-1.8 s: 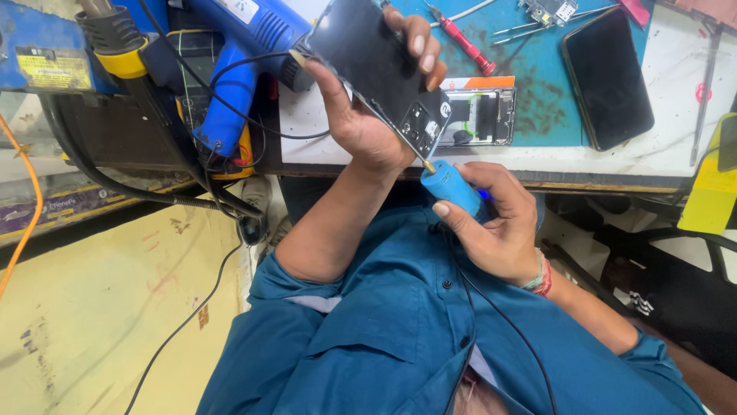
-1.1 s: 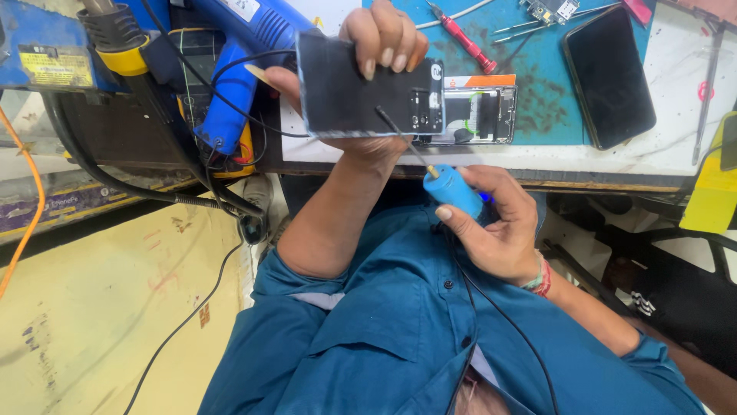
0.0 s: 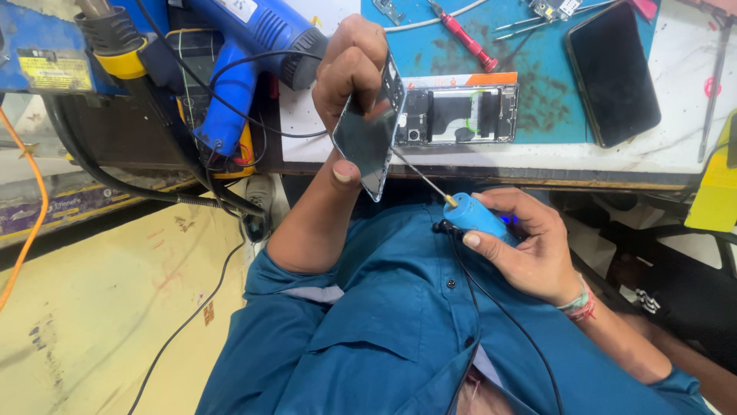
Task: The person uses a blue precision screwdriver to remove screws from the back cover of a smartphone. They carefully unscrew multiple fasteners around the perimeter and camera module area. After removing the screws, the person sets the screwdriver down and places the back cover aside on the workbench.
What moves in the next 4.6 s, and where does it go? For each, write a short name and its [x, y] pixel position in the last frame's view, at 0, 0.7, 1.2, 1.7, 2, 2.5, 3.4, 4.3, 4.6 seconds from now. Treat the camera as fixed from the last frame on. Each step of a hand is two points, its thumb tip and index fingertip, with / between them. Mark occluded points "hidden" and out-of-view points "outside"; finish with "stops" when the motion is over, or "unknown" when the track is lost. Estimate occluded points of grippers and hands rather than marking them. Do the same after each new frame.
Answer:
left hand: [394, 109]/[368, 102] [352, 193]/[372, 110] [346, 180]/[371, 109] [347, 183]/[375, 109] [350, 177]/[375, 109] [346, 175]/[372, 102] [356, 174]/[375, 108] [351, 198]/[376, 110] [354, 195]/[377, 107]

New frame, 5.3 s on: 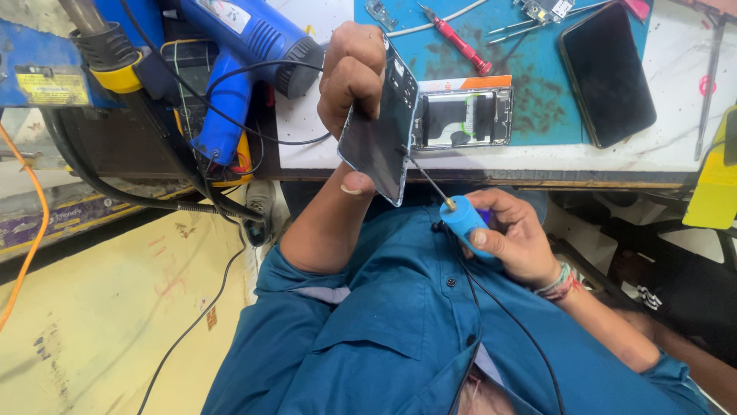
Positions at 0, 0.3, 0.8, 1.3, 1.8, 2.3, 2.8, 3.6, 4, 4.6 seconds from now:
smartphone back cover: [381, 127] [413, 136] [422, 111] [427, 112] [444, 106] [451, 96] stops
blue electric screwdriver: [470, 226] [490, 226] [517, 198] [510, 194] [517, 170] [447, 148] [435, 180] [441, 185] stops
pink utility knife: [637, 8] [637, 8] [637, 8] [637, 8] [637, 8] [637, 8] [614, 26] [583, 50] [584, 41] [491, 120]
left hand: [348, 199]/[372, 109] [435, 195]/[392, 125] [410, 138]/[414, 134] [414, 138]/[422, 137] [438, 125]/[454, 110] [475, 143]/[457, 84] [459, 180]/[445, 123] [467, 182]/[455, 131] [465, 185]/[459, 139] [465, 181]/[455, 142]
right hand: [475, 238]/[457, 208] [495, 234]/[478, 207] [512, 214]/[513, 182] [508, 208]/[510, 178] [507, 176]/[524, 138] [536, 126]/[540, 98] outside [595, 81]/[562, 83] [588, 66]/[567, 91] [526, 109]/[514, 93]

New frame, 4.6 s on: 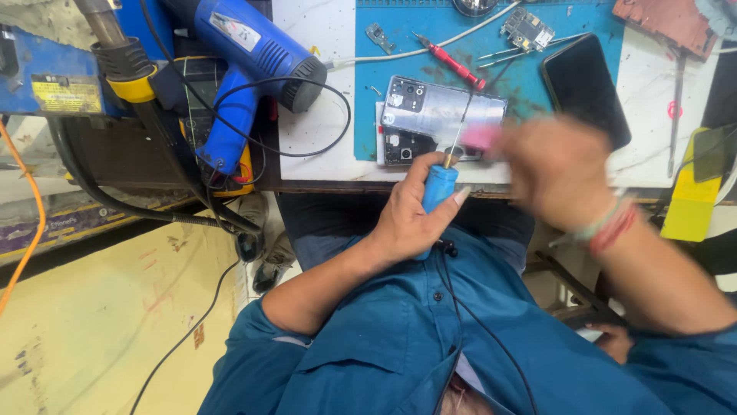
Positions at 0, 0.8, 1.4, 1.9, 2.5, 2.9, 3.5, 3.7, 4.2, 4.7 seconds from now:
smartphone back cover: [444, 112] [444, 112] [444, 112] [444, 112] [444, 112] [444, 112] [424, 118] [411, 109] [406, 102] [407, 102]
blue electric screwdriver: [435, 204] [429, 212] [414, 235] [425, 229] [451, 209] [545, 125] [497, 156] [478, 172] [469, 196] [471, 198]
pink utility knife: [484, 138] [491, 139] [523, 124] [640, 28] [622, 25] stops
left hand: [461, 196]/[450, 159] [456, 207]/[446, 173] [409, 210]/[449, 192] [440, 219]/[462, 190] [471, 192]/[474, 149] [393, 163]/[408, 129] [368, 114]/[417, 85] [329, 90]/[424, 53] [318, 86]/[420, 53] [320, 85]/[420, 54]
right hand: [517, 128]/[506, 114] [528, 125]/[527, 123] [551, 83]/[552, 90] [606, 29]/[625, 23] [660, 99]/[619, 82] [501, 140]/[525, 108] [446, 179]/[490, 128] [462, 186]/[487, 147] [455, 208]/[478, 177] [457, 210]/[482, 181]

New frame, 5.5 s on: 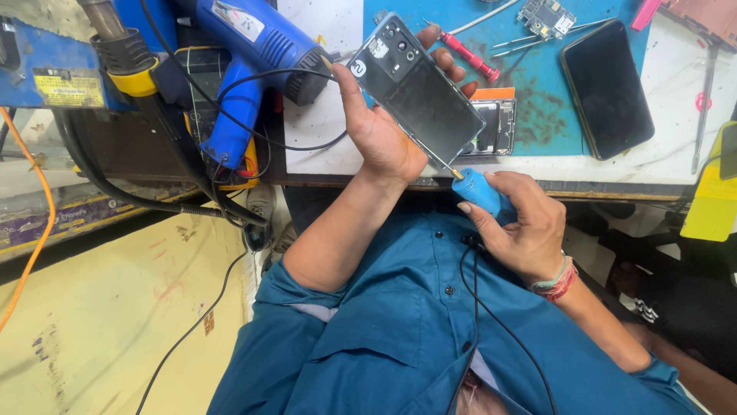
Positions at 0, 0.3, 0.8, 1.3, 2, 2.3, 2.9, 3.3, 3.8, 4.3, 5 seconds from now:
smartphone back cover: [415, 90] [414, 87] [412, 85] [408, 81] [409, 81] [408, 80] [399, 79] [395, 80] stops
blue electric screwdriver: [480, 195] [481, 195] [481, 197] [482, 204] [477, 205] [476, 204] [477, 207] [494, 198] [504, 195] [498, 199] [490, 204]
left hand: [327, 71]/[431, 40] [326, 67]/[428, 36] [324, 67]/[426, 34] [321, 58]/[423, 28] [322, 57]/[421, 26] [321, 60]/[421, 26] [312, 59]/[407, 21] [305, 60]/[400, 20] [304, 60]/[400, 23] [303, 60]/[395, 23] [300, 60]/[392, 27]
right hand: [465, 205]/[490, 177] [466, 205]/[491, 178] [465, 208]/[489, 182] [468, 213]/[491, 186] [467, 217]/[475, 191] [466, 216]/[475, 191] [466, 219]/[476, 192] [480, 206]/[501, 182] [489, 201]/[516, 178] [483, 205]/[509, 182] [476, 211]/[502, 185]

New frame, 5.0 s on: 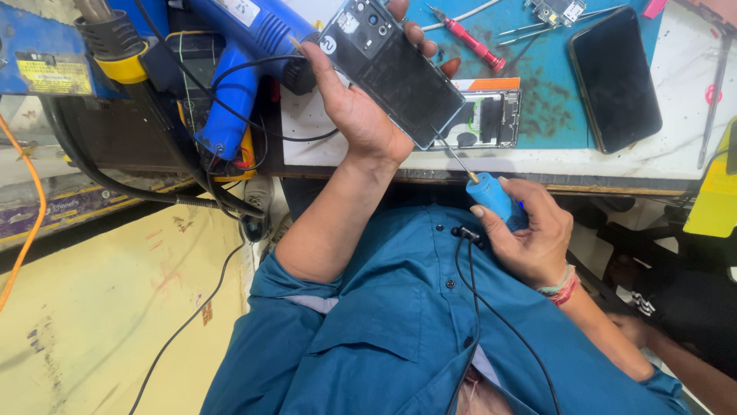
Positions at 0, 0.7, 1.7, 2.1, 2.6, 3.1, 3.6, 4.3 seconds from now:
smartphone back cover: [391, 69] [392, 69] [399, 70] [457, 91] [452, 67] [445, 71] stops
blue electric screwdriver: [493, 199] [489, 203] [501, 196] [555, 119] [542, 161] [523, 171] [514, 176] [510, 180]
left hand: [298, 49]/[395, 14] [301, 48]/[393, 7] [299, 70]/[400, 12] [344, 98]/[416, 46] [426, 103]/[432, 68] [425, 101]/[426, 65] stops
right hand: [478, 207]/[505, 181] [472, 211]/[498, 185] [490, 200]/[504, 163] [521, 115]/[551, 81] [519, 168]/[560, 142] [504, 177]/[537, 154] [495, 182]/[526, 159] [490, 185]/[519, 162]

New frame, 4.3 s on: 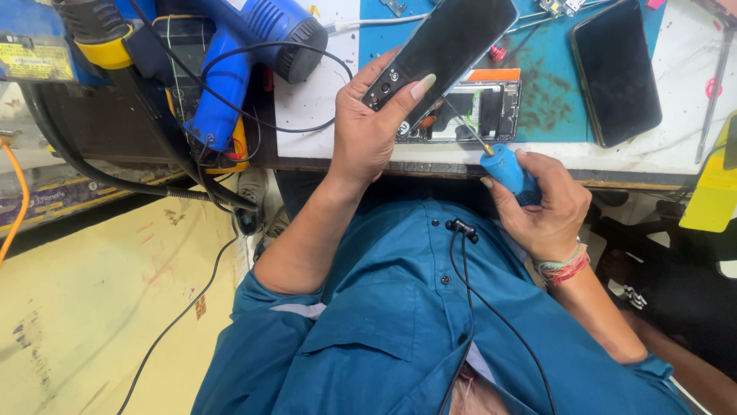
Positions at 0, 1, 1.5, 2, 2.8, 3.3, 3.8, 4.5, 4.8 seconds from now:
smartphone back cover: [441, 60] [442, 59] [442, 57] [443, 54] [442, 52] [442, 49] [436, 46] [427, 45] [405, 39]
blue electric screwdriver: [509, 173] [502, 175] [494, 176] [490, 178] [485, 182] [483, 183] [479, 184] [474, 187] [494, 174]
left hand: [422, 88]/[421, 49] [422, 86]/[420, 48] [423, 85]/[419, 47] [425, 81]/[420, 46] [423, 77]/[423, 49] [424, 76]/[428, 55] [419, 74]/[423, 54] [411, 69]/[420, 56] [390, 65]/[420, 42]
right hand: [488, 178]/[519, 154] [485, 180]/[513, 158] [479, 183]/[507, 159] [475, 186]/[503, 161] [469, 190]/[497, 165] [466, 190]/[494, 166] [463, 193]/[491, 166] [460, 195]/[486, 168] [474, 180]/[505, 157]

